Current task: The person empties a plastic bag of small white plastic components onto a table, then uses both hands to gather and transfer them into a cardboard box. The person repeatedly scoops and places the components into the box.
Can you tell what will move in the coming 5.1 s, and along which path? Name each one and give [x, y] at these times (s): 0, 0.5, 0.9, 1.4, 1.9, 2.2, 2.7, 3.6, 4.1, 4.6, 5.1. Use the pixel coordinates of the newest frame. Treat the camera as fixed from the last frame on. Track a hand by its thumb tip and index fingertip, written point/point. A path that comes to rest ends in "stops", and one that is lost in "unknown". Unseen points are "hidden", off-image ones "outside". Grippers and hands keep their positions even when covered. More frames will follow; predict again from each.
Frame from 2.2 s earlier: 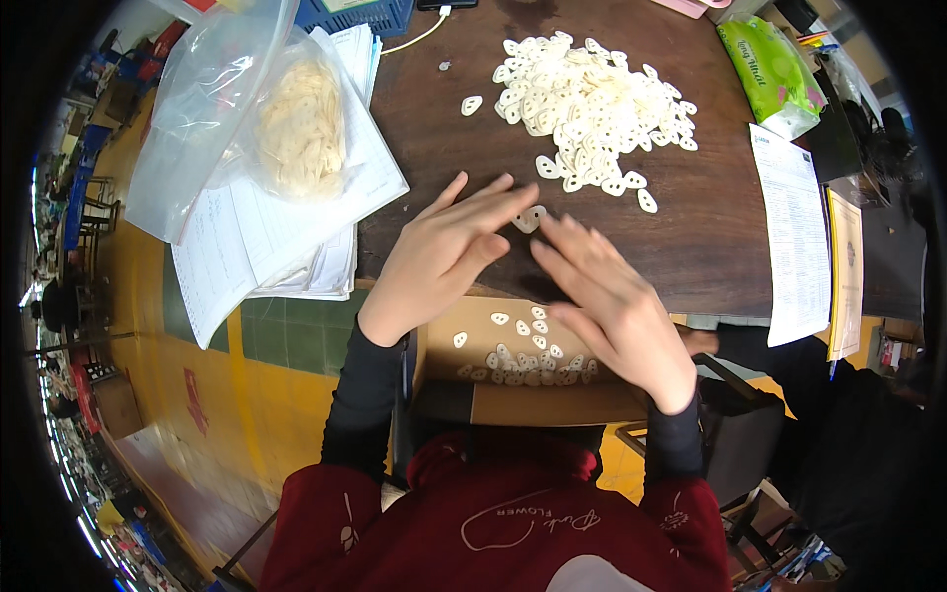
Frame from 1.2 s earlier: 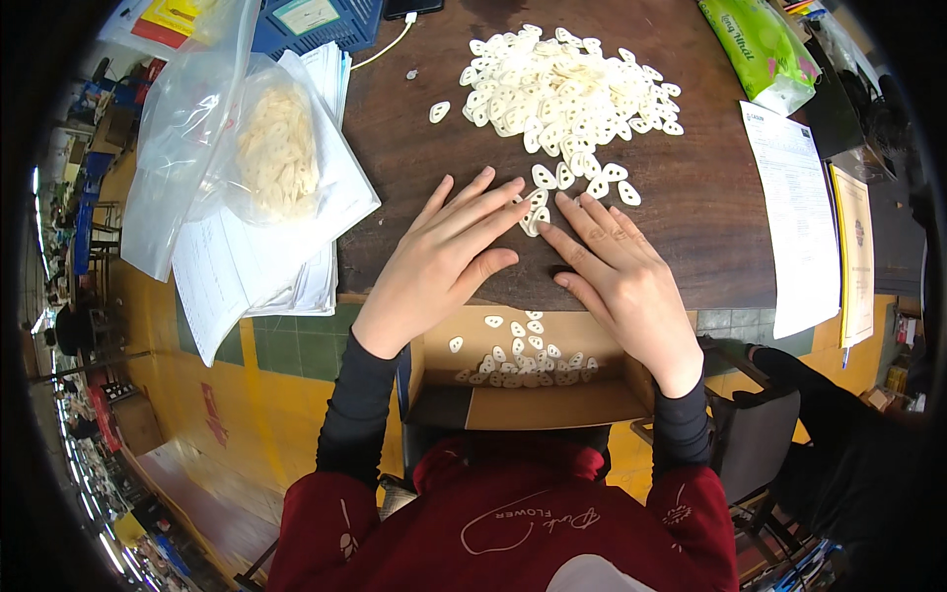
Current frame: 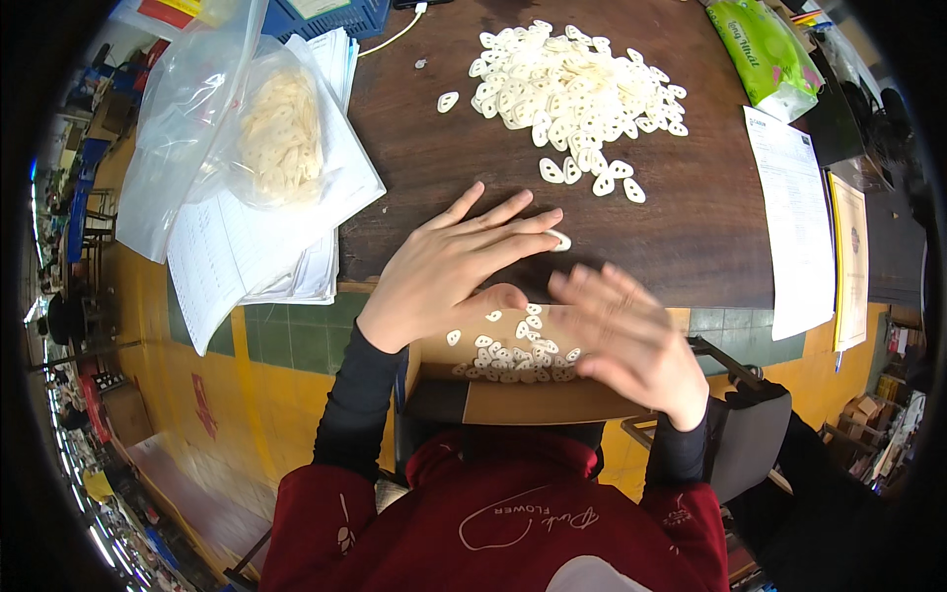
white plastic component: [633, 189] [633, 189] [633, 189] [633, 189] [596, 215] [590, 265] hidden hidden hidden hidden hidden
white plastic component: [550, 170] [537, 195] [527, 216] hidden hidden hidden hidden hidden hidden hidden hidden
left hand: [534, 322]/[556, 224] [574, 242]/[571, 170] [508, 272]/[502, 151] [595, 227]/[604, 161] [540, 242]/[548, 182] [524, 221]/[533, 174] [477, 212]/[516, 192] [444, 192]/[465, 127] [472, 190]/[496, 153] [500, 193]/[532, 157] [555, 238]/[576, 187]
right hand: [567, 364]/[552, 304] [538, 396]/[510, 344] [550, 284]/[544, 215] [585, 401]/[569, 344] [601, 272]/[595, 221] [604, 314]/[598, 253] [545, 303]/[533, 241] [505, 259]/[500, 192] [591, 275]/[585, 214] [592, 351]/[582, 292] [603, 300]/[601, 241]

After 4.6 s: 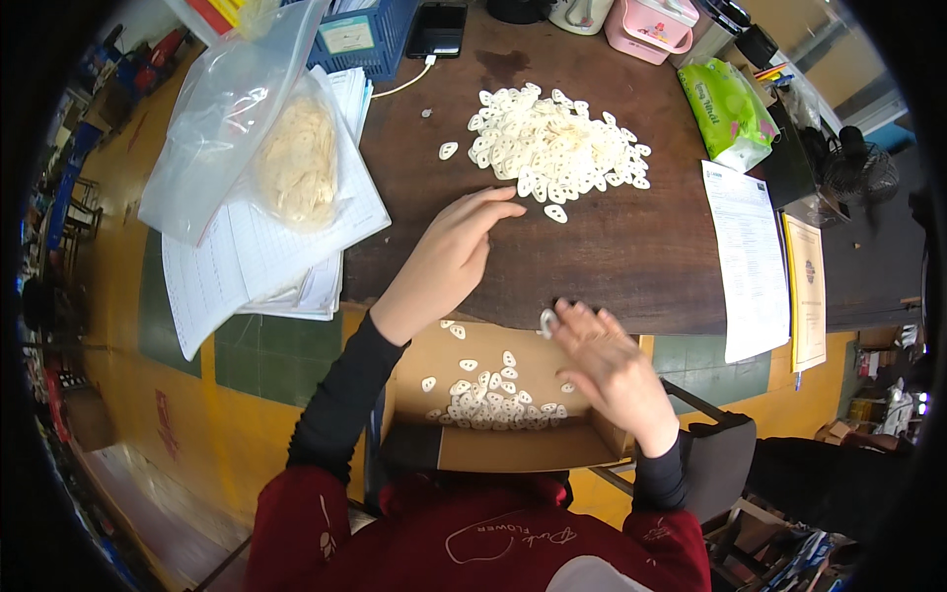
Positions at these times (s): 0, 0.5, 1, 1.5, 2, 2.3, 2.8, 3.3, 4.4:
left hand: [486, 234]/[516, 204] [531, 276]/[551, 231] [521, 267]/[547, 213] [480, 223]/[497, 188] [509, 284]/[535, 239] [487, 256]/[513, 222] [490, 267]/[512, 250] [450, 230]/[490, 197] [498, 283]/[524, 249]
right hand: [562, 376]/[554, 322] [573, 329]/[572, 277] [540, 352]/[525, 304] [521, 319]/[519, 254] [563, 360]/[545, 302] [536, 304]/[524, 249] [541, 413]/[508, 372] [533, 411]/[499, 365] [573, 340]/[562, 284]

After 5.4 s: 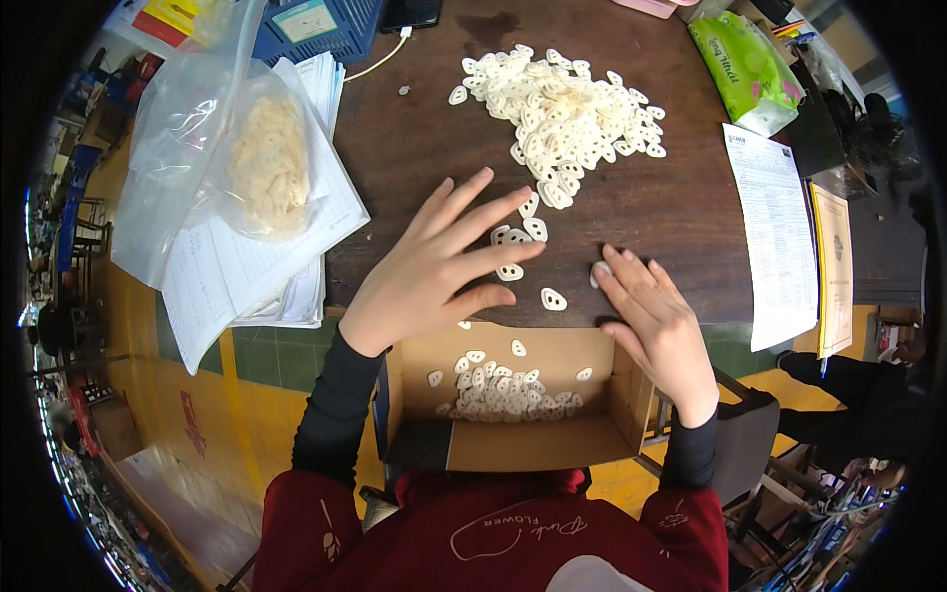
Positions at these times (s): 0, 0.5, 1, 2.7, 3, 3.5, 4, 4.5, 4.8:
white plastic component: hidden hidden hidden [557, 195] [557, 195] [557, 195] [559, 208] [546, 238] [549, 257]
left hand: [508, 304]/[533, 253] [487, 285]/[505, 260] [473, 240]/[496, 242] [507, 285]/[533, 243] [470, 231]/[502, 182] [522, 206]/[534, 156] [497, 276]/[522, 226] [496, 258]/[504, 224] [493, 252]/[503, 214]
right hand: [600, 336]/[594, 276] [527, 370]/[507, 302] [519, 334]/[505, 278] [566, 318]/[551, 266] [552, 387]/[527, 345] [507, 399]/[474, 354] [571, 295]/[559, 242] [561, 294]/[553, 240] [562, 324]/[551, 268]

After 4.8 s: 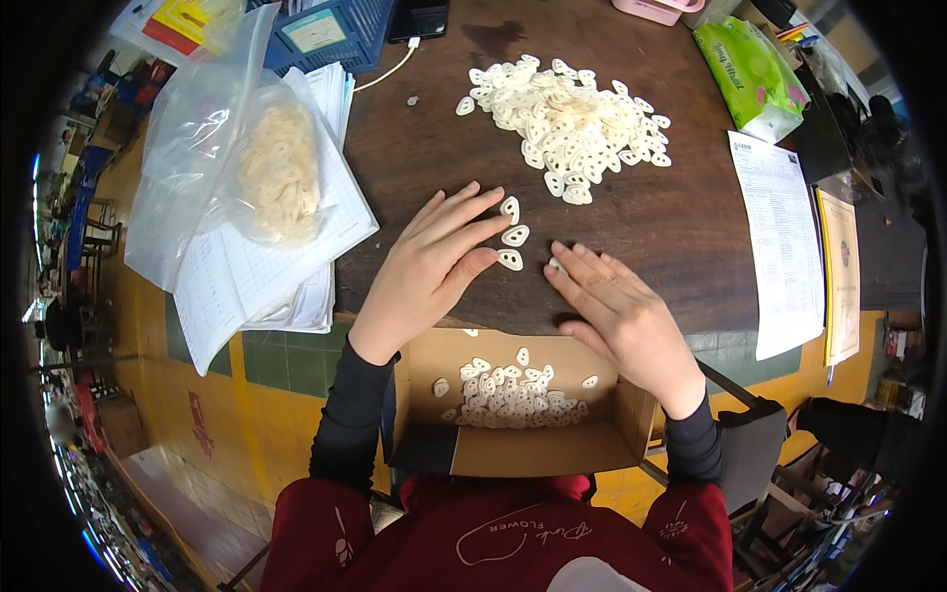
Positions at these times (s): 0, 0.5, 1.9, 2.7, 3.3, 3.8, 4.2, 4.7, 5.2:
left hand: [500, 261]/[510, 223] [484, 230]/[495, 194] [543, 255]/[556, 200] [483, 250]/[517, 203] [575, 236]/[587, 178] [526, 283]/[544, 231] [526, 297]/[545, 260] [518, 278]/[530, 244] [502, 237]/[505, 183]
right hand: [567, 332]/[556, 276] [527, 321]/[508, 259] [568, 427]/[546, 374] [553, 396]/[521, 353] [552, 419]/[527, 384] [559, 313]/[545, 263] [584, 326]/[571, 287] [553, 402]/[530, 366] [529, 362]/[505, 304]

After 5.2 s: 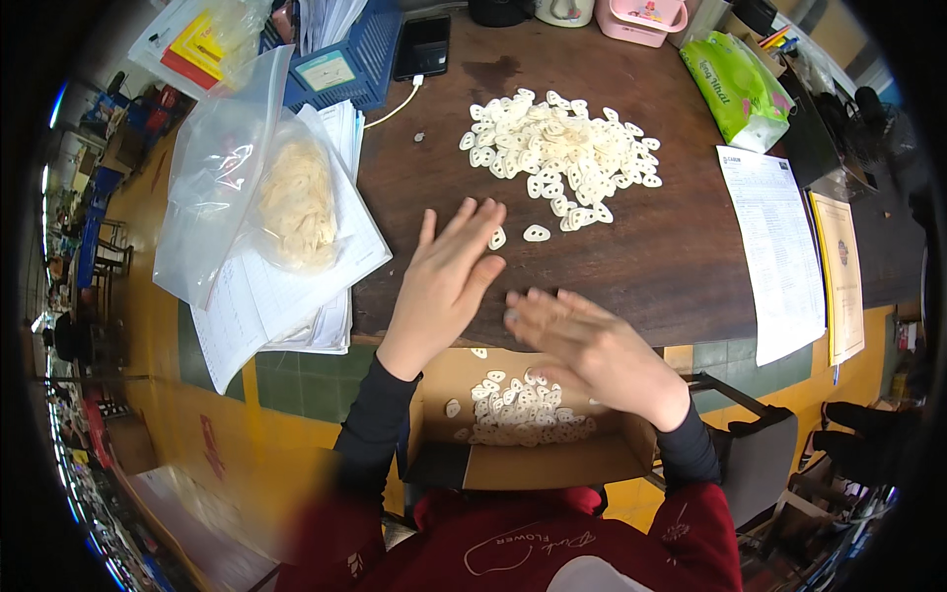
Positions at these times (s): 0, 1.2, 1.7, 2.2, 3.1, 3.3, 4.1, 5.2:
left hand: [505, 262]/[506, 212] [528, 314]/[554, 252] [533, 319]/[558, 273] [518, 293]/[532, 253] [492, 229]/[477, 172] [532, 200]/[515, 139] [521, 296]/[529, 255] [490, 257]/[504, 225]
right hand: [535, 378]/[510, 325] [587, 316]/[578, 267] [581, 346]/[562, 303] [565, 417]/[536, 371] [525, 380]/[499, 323] [556, 446]/[527, 393] [575, 324]/[560, 278] [539, 335]/[520, 268]

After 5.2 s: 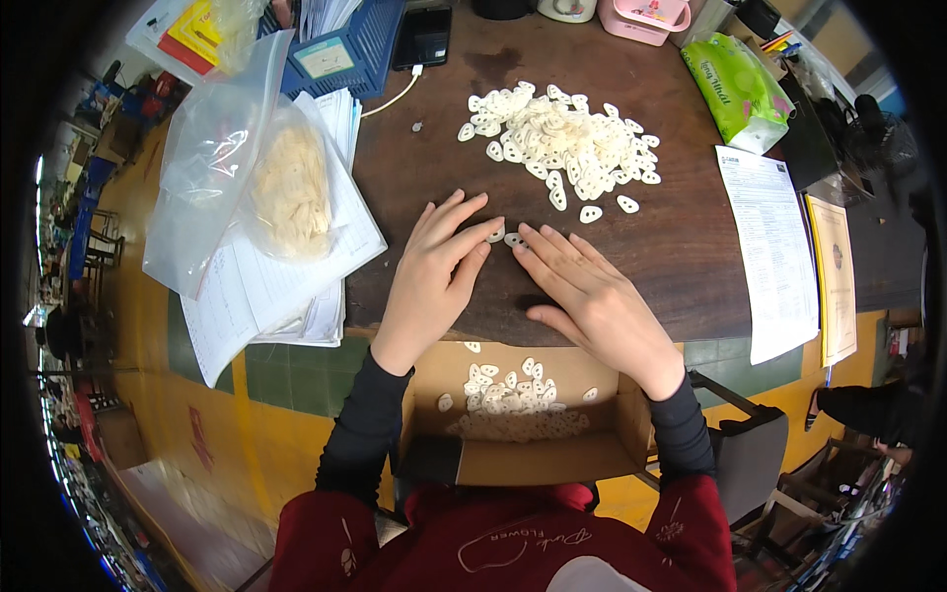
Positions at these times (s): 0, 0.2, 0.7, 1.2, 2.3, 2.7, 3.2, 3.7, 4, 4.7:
left hand: [486, 250]/[501, 217] [513, 267]/[521, 211] [533, 299]/[544, 245] [511, 292]/[515, 243] [544, 193]/[536, 142] [545, 276]/[553, 212] [514, 283]/[525, 259] [507, 268]/[512, 253] [499, 274]/[515, 264] [469, 245]/[500, 249]
right hand: [534, 329]/[517, 261] [538, 354]/[523, 291] [573, 362]/[560, 303] [548, 342]/[536, 283] [510, 392]/[487, 331] [574, 421]/[563, 362] [554, 308]/[552, 251] [556, 341]/[543, 285] [549, 413]/[521, 361] [540, 362]/[520, 309]

